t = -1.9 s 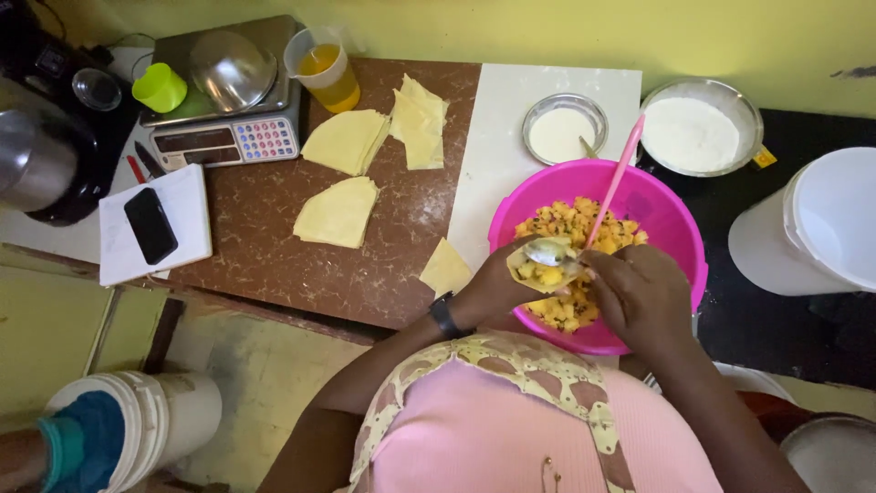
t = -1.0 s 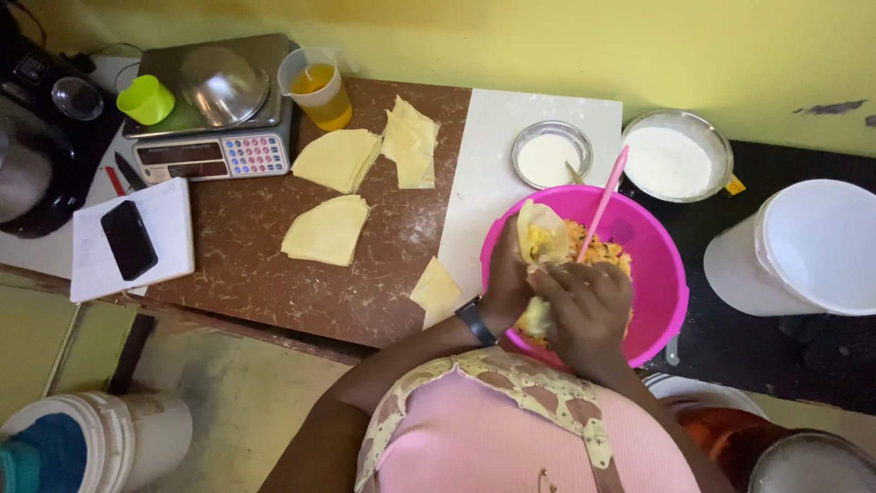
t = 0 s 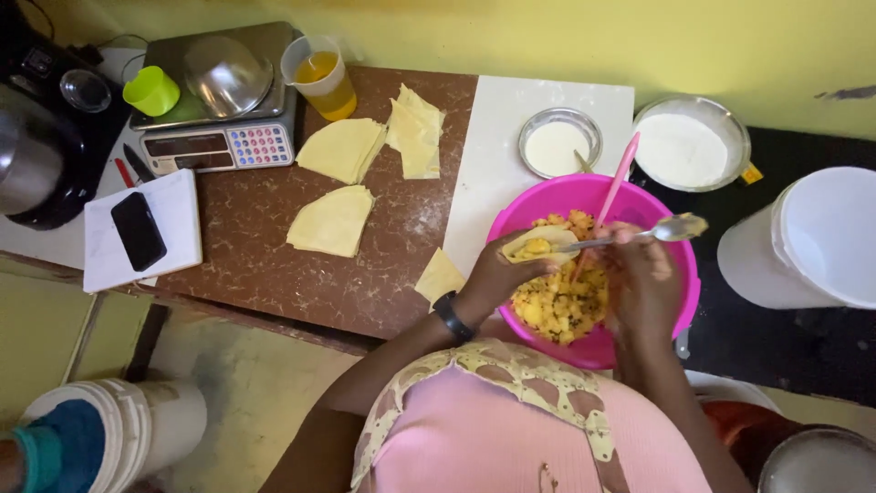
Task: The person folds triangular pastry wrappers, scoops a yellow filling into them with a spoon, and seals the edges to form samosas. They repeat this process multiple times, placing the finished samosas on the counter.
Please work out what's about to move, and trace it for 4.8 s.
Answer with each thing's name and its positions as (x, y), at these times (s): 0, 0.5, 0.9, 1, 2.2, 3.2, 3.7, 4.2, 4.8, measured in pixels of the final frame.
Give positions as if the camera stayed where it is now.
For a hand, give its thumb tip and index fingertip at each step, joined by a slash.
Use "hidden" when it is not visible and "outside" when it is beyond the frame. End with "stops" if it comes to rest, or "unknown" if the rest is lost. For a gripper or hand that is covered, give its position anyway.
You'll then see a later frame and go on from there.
samosa pastry wrapper with filling: (538, 248) (495, 241) (494, 244) (495, 245) (510, 262) (508, 258) (523, 264) (524, 258) (524, 255)
metal spoon: (634, 236) (586, 284) (557, 288) (554, 293) hidden (555, 300) (562, 269) (558, 278) (631, 269)
left hand: (563, 273)/(552, 231) (515, 272)/(504, 227) (510, 276)/(498, 233) (511, 278)/(498, 229) (516, 292)/(511, 251) (516, 288)/(512, 246) (535, 297)/(534, 249) (533, 287)/(533, 249) (536, 276)/(535, 239)
right hand: (623, 235)/(621, 232) (603, 315)/(607, 310) (573, 308)/(573, 304) (565, 313)/(564, 302) (569, 314)/(574, 314) (574, 314)/(566, 305) (577, 291)/(577, 276) (590, 301)/(579, 291) (650, 299)/(646, 280)

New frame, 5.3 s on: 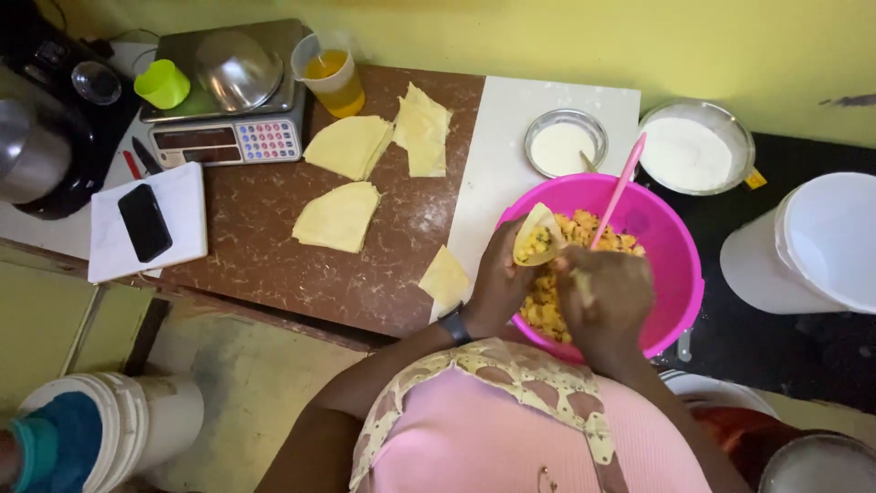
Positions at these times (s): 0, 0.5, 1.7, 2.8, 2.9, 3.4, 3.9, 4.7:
samosa pastry wrapper with filling: (538, 237) (538, 231) (533, 251) (532, 250) (538, 254) (535, 267) (535, 290) (453, 228)
metal spoon: (579, 281) (573, 274) (616, 247) (593, 288) (588, 288) (585, 289) stops
left hand: (538, 249)/(535, 215) (550, 252)/(538, 217) (540, 264)/(543, 240) (530, 255)/(542, 235) (533, 267)/(542, 244) (546, 295)/(550, 259) (550, 313)/(551, 287) (445, 220)/(457, 211)
right hand: (561, 259)/(565, 264) (564, 257)/(561, 246) (613, 244)/(603, 243) (605, 309)/(617, 307) (608, 290)/(622, 275) (554, 287)/(562, 265) (571, 303)/(563, 273) (529, 152)/(537, 155)

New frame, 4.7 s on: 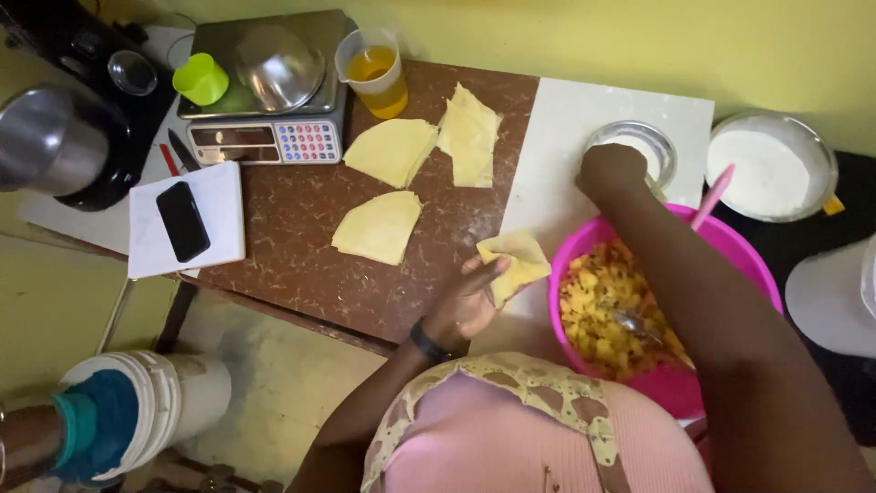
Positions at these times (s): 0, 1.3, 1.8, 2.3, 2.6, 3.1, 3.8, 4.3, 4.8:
samosa pastry wrapper with filling: (513, 264) (494, 245) (507, 264) (523, 279) (522, 287) (530, 298) (531, 302) (538, 307) (534, 312)
left hand: (507, 258)/(518, 245) (495, 235)/(497, 232) (507, 254)/(504, 252) (517, 280)/(514, 275) (520, 284)/(520, 278) (534, 291)/(530, 287) (546, 293)/(544, 286) (553, 312)/(555, 303) (559, 321)/(560, 311)
right hand: (589, 173)/(597, 175) (565, 220)/(546, 242) (590, 259)/(559, 265) (591, 278)/(565, 272) (620, 268)/(575, 253) (605, 288)/(558, 271) (567, 339)/(546, 278) (565, 342)/(554, 260) (545, 351)/(532, 276)

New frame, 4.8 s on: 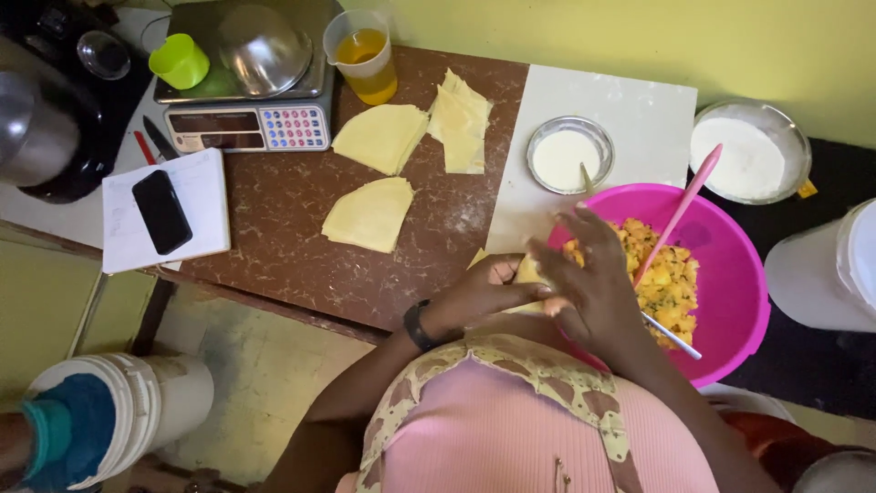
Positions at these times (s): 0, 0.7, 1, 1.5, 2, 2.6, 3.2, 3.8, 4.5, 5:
samosa pastry wrapper with filling: (531, 278) (538, 263) (533, 264) (515, 244) (525, 233) (531, 236) (532, 237) (526, 240) stops
left hand: (557, 286)/(557, 276) (542, 263)/(546, 247) (537, 266)/(543, 235) (515, 244)/(529, 213) (523, 232)/(520, 187) (508, 223)/(514, 211) (514, 227)/(524, 214) (509, 225)/(516, 214) (508, 219)/(518, 214) (501, 220)/(511, 222)
right hand: (544, 314)/(528, 243) (587, 253)/(571, 238) (558, 246)/(559, 242) (516, 272)/(521, 264) (550, 245)/(559, 219) (533, 254)/(542, 218) (540, 245)/(554, 212) (529, 258)/(547, 221) (525, 266)/(525, 236) (525, 265)/(538, 230)

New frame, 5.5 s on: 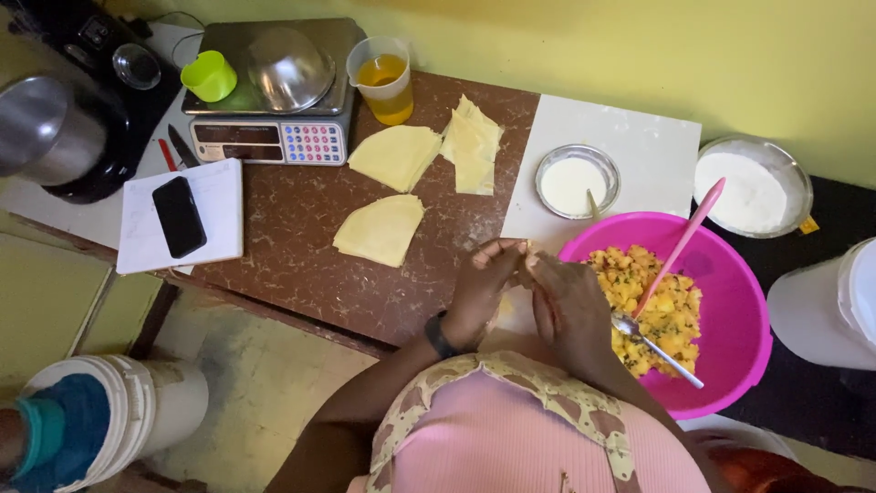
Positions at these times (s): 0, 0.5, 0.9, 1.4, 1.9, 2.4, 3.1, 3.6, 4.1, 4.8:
samosa pastry wrapper with filling: (527, 263) (543, 272) (544, 272) (547, 267) (549, 270) (537, 282) (535, 285) (538, 288) (533, 288) (560, 250)
left hand: (522, 244)/(532, 244) (521, 248)/(528, 246) (530, 244)/(535, 240) (522, 248)/(531, 244) (533, 266)/(533, 251) (532, 261)/(536, 251) (541, 267)/(544, 257) (534, 266)/(539, 257) (537, 269)/(538, 262) (535, 259)/(536, 243)
right hand: (527, 278)/(522, 255) (532, 285)/(563, 243) (533, 282)/(563, 246) (557, 275)/(564, 242) (562, 266)/(558, 242) (568, 269)/(561, 240) (554, 272)/(565, 245) (539, 299)/(551, 255) (534, 304)/(539, 262) (557, 264)/(564, 236)

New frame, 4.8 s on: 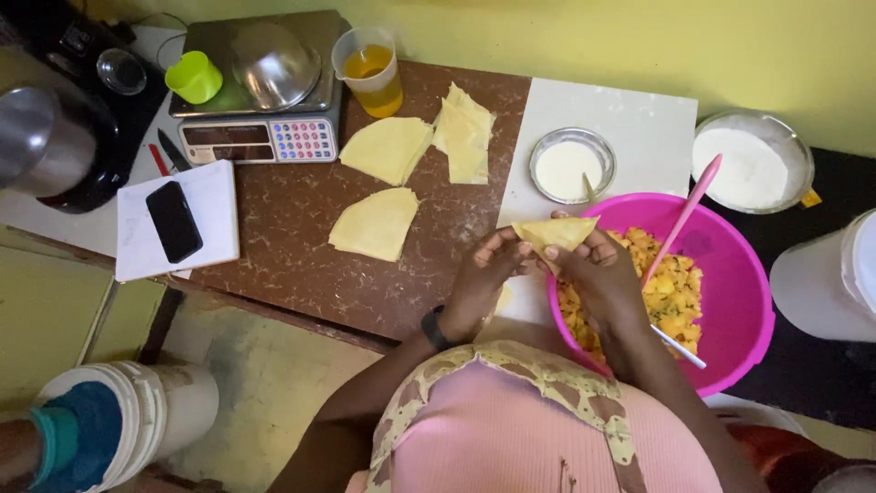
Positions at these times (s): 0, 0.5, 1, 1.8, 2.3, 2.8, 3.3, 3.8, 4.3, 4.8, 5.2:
samosa pastry wrapper with filling: (553, 237) (534, 238) (530, 246) (535, 253) (534, 256) (528, 253) (528, 248) (532, 246) (532, 131) (531, 113) (531, 113)
left hand: (527, 246)/(529, 231) (516, 235)/(521, 223) (520, 238)/(524, 227) (534, 239)/(533, 231) (532, 242)/(535, 235) (511, 225)/(527, 222) (523, 246)/(520, 225) (510, 235)/(526, 241) (523, 138)/(512, 120) (495, 111)/(494, 123) (466, 168)/(481, 157)
right hand: (549, 251)/(556, 222) (537, 263)/(563, 215) (545, 262)/(555, 220) (529, 269)/(554, 227) (526, 268)/(552, 227) (544, 260)/(557, 226) (547, 256)/(556, 226) (556, 257)/(560, 211) (612, 241)/(623, 209) (649, 284)/(656, 272) (643, 296)/(642, 291)

